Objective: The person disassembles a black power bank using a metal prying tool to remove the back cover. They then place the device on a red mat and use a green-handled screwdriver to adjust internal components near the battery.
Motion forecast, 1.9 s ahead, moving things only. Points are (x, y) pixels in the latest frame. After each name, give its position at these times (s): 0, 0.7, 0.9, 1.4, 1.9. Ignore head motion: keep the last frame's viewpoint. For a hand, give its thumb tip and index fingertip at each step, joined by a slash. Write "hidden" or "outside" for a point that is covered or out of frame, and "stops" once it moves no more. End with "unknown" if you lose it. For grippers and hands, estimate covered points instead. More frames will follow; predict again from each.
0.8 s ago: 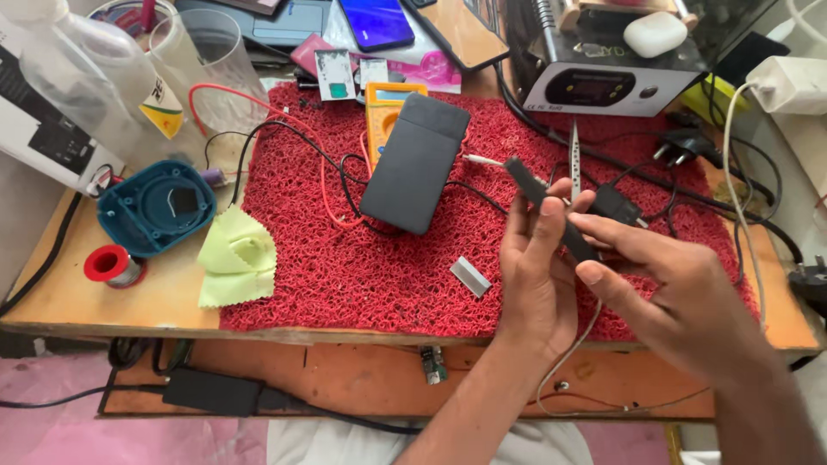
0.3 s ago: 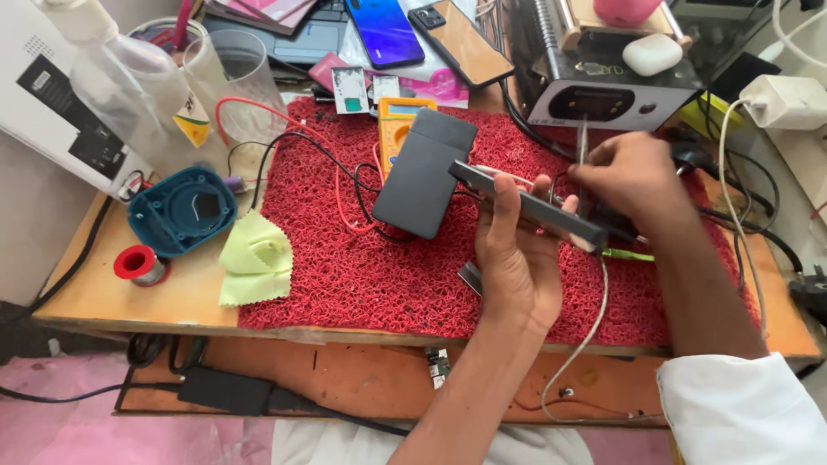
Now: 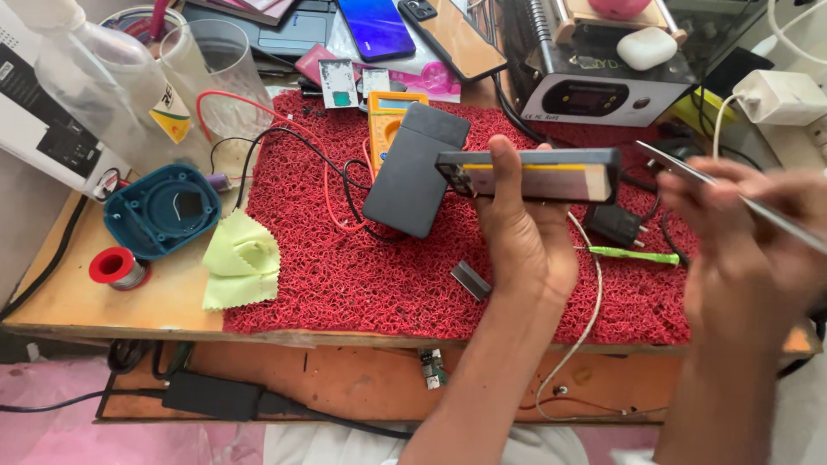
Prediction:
dark phone-like device with yellow-striped back: (527, 176) (540, 172) (541, 174) (538, 185) (544, 191)
metal tweezers prying tool: (734, 198) (673, 283) (674, 281) (702, 276) (727, 283)
left hand: (498, 156)/(497, 144) (518, 147)/(498, 140) (522, 147)/(500, 142) (533, 150)/(509, 160) (545, 158)/(508, 166)
right hand: (707, 183)/(724, 195) (643, 251)/(677, 283) (647, 249)/(680, 280) (662, 244)/(700, 267) (680, 258)/(717, 278)

